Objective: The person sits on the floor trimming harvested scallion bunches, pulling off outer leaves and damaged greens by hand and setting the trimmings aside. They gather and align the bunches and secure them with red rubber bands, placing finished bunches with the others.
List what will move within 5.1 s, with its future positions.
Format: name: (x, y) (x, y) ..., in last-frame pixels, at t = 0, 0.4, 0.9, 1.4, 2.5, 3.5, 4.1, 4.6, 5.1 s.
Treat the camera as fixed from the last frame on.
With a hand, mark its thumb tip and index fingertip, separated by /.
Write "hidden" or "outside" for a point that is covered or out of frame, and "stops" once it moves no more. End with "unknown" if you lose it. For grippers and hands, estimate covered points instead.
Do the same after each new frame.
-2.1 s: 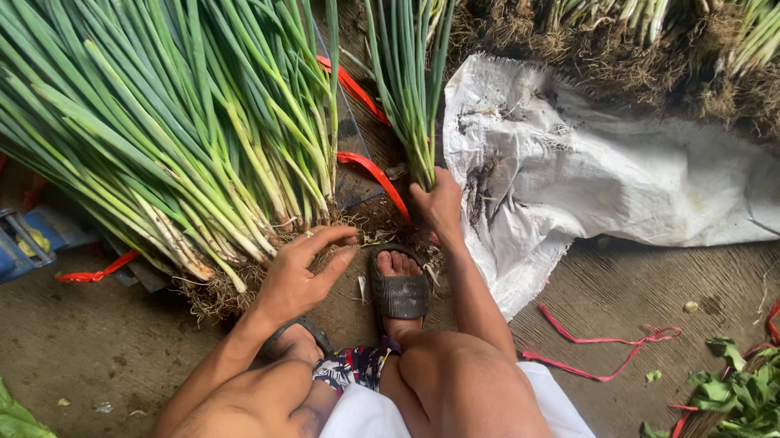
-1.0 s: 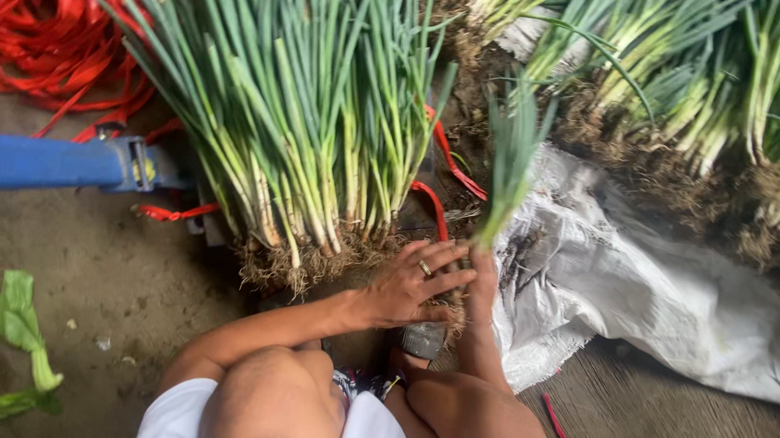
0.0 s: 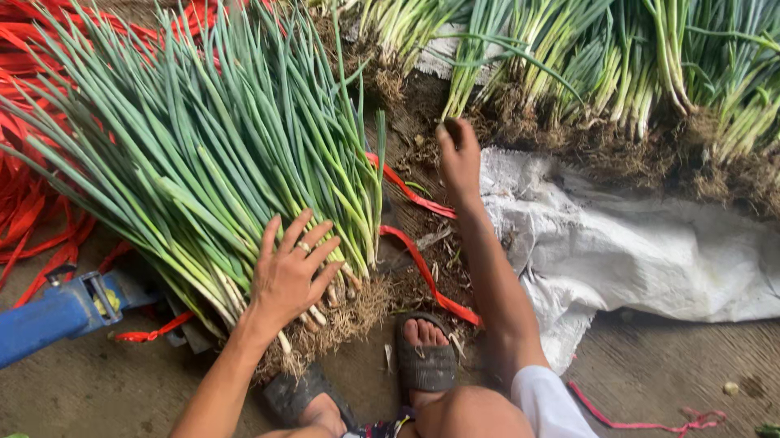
thick scallion bunch with roots: (405, 27) (405, 27) (429, 5) (526, 192) (506, 213) (451, 205) (459, 214) stops
left hand: (339, 265)/(336, 240) (341, 269)/(332, 244) (341, 277)/(332, 253) (334, 277)/(330, 254) (438, 319)/(442, 303) (422, 297)/(420, 287) (436, 307)/(434, 284) (427, 298)/(427, 288) (418, 299)/(423, 292)
right hand: (433, 113)/(439, 101) outside/(441, 35) (387, 55)/(456, 32) (538, 258)/(525, 240) (501, 284)/(494, 278) (449, 251)/(456, 250) (460, 274)/(467, 271) (436, 401)/(436, 390) (438, 296)/(439, 280)

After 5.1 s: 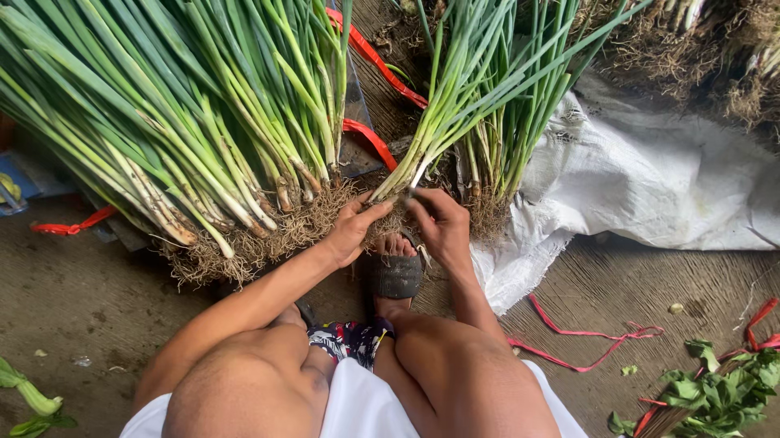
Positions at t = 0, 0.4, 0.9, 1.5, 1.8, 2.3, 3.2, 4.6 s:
thick scallion bunch with roots: (448, 103) (451, 92) (450, 89) (442, 99) (449, 97) (456, 120) (390, 138) (411, 143)
left hand: (387, 207)/(394, 199) (388, 194)/(393, 183) (384, 201)/(391, 191) (381, 198)/(393, 195) (372, 187)/(395, 182) (393, 215)/(407, 202) (403, 234)/(406, 243) (413, 238)/(424, 225)
right hand: (408, 205)/(411, 187) (384, 262)/(380, 257) (418, 176)/(417, 167) (387, 232)/(388, 231) (433, 211)/(428, 207) (422, 209)/(420, 195) (536, 209)/(530, 201) (435, 183)/(445, 172)

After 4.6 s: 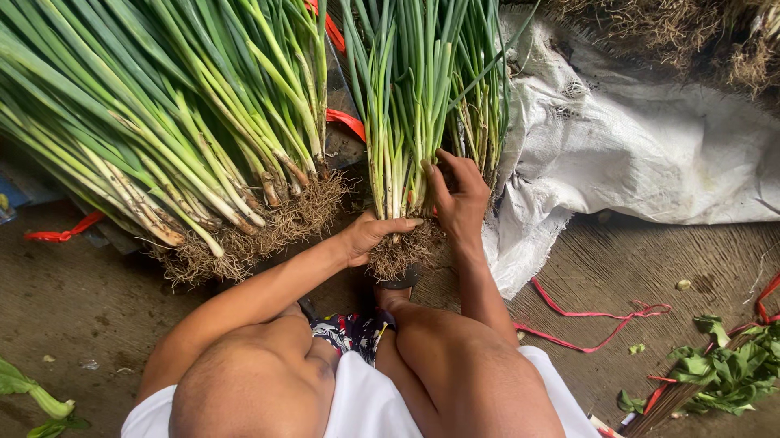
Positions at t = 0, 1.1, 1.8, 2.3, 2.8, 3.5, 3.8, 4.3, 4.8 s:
thick scallion bunch with roots: (402, 128) (403, 129) (379, 134) (393, 135) (394, 137) (387, 123) (372, 120) (367, 114) (372, 118)
left hand: (409, 225)/(420, 212) (408, 233)/(414, 213) (400, 223)/(412, 214) (402, 223)/(414, 211) (403, 224)/(413, 210) (400, 214)/(408, 204) (392, 218)/(399, 210) (397, 213)/(387, 191) (393, 212)/(402, 206)
right hand: (429, 168)/(439, 155) (423, 201)/(420, 181) (485, 168)/(484, 161) (446, 167)/(457, 144) (452, 173)/(455, 176) (454, 137)/(447, 114) (424, 158)/(418, 118) (405, 141)/(409, 136) (426, 152)/(434, 146)

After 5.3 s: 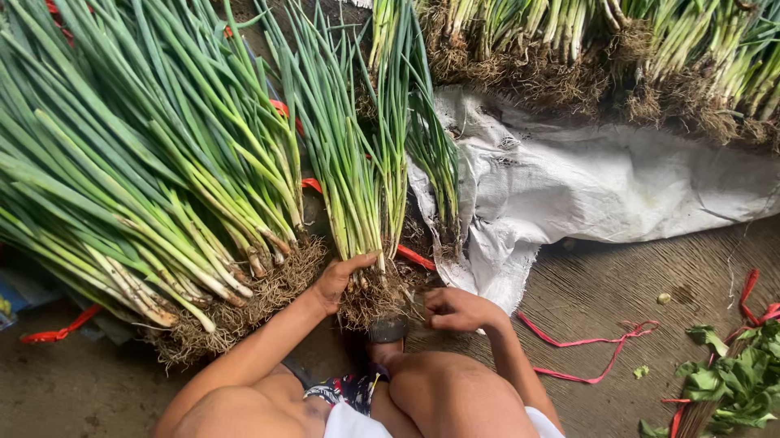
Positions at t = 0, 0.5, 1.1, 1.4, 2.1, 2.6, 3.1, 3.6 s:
thick scallion bunch with roots: (356, 176) (353, 176) (349, 180) (353, 178) (363, 181) (369, 160) (325, 124) (82, 175)
left hand: (371, 260)/(380, 250) (365, 259)/(376, 250) (362, 256)/(377, 247) (369, 256)/(381, 245) (381, 266)/(395, 255) (363, 223)/(378, 212) (357, 241)/(344, 161) (73, 140)/(6, 137)
right hand: (431, 327)/(434, 323) (410, 179)/(414, 158) (418, 209)/(422, 209) (453, 179)/(458, 179) (402, 211)/(394, 214) (383, 246)/(383, 237) (347, 268)/(345, 243) (174, 259)/(181, 212)

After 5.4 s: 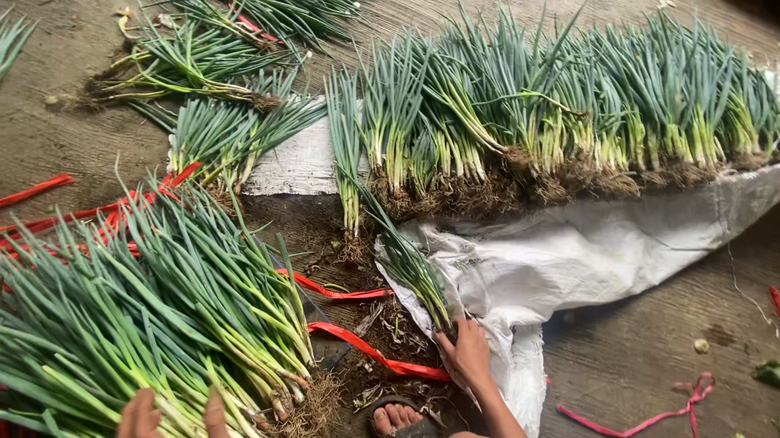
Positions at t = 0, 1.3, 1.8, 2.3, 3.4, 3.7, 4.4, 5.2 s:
thin dark-green scallion bunch: (414, 274) (368, 282) (365, 284) (358, 287) (358, 308) (357, 313) (275, 322) (334, 315)
slim long scallion bunch: (347, 164) (347, 164) (347, 164) (347, 164) (347, 164) (347, 164) (387, 220) (363, 285)
left hand: (220, 393)/(163, 393) (390, 361)/(384, 357) (377, 369)/(377, 360) (379, 380)/(373, 357) (382, 390)/(384, 372) (381, 409)/(384, 376) (324, 410)/(324, 400) (393, 379)/(396, 367)
right hand: (435, 331)/(454, 316) (379, 339)/(365, 336) (384, 348)/(384, 335) (387, 352)/(390, 325) (386, 374)/(384, 365) (400, 292)/(397, 296) (404, 259)/(401, 265) (404, 364)/(400, 366)

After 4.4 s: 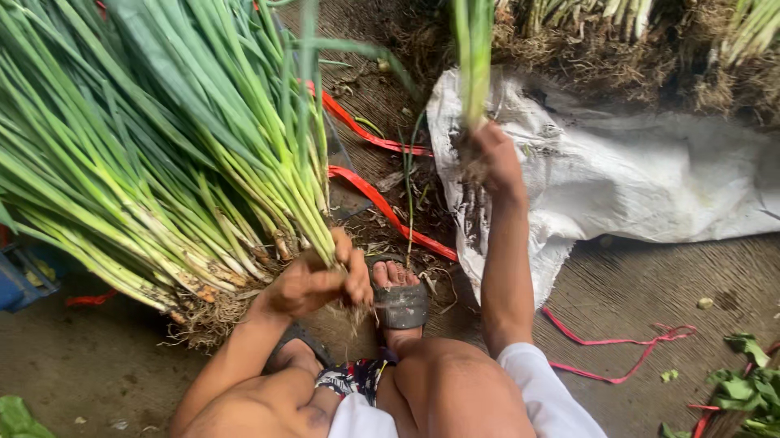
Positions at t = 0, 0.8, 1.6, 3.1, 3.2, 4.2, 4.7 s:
thin dark-green scallion bunch: (292, 170) (364, 163) (366, 172) (368, 166) (366, 166) (367, 172) (376, 176)
slim long scallion bunch: (474, 55) (408, 137) (420, 145) (412, 138) (409, 140) (408, 148) (415, 154)
left hand: (334, 278)/(335, 265) (407, 250)/(413, 237) (407, 259)/(409, 238) (393, 251)/(397, 239) (392, 249)/(394, 238) (390, 253)/(394, 236) (398, 266)/(402, 242)
right hand: (470, 120)/(460, 124) (422, 236)/(416, 234) (415, 241)/(417, 239) (407, 204)/(409, 205) (404, 222)/(406, 222) (412, 232)/(402, 211) (406, 253)/(405, 241)

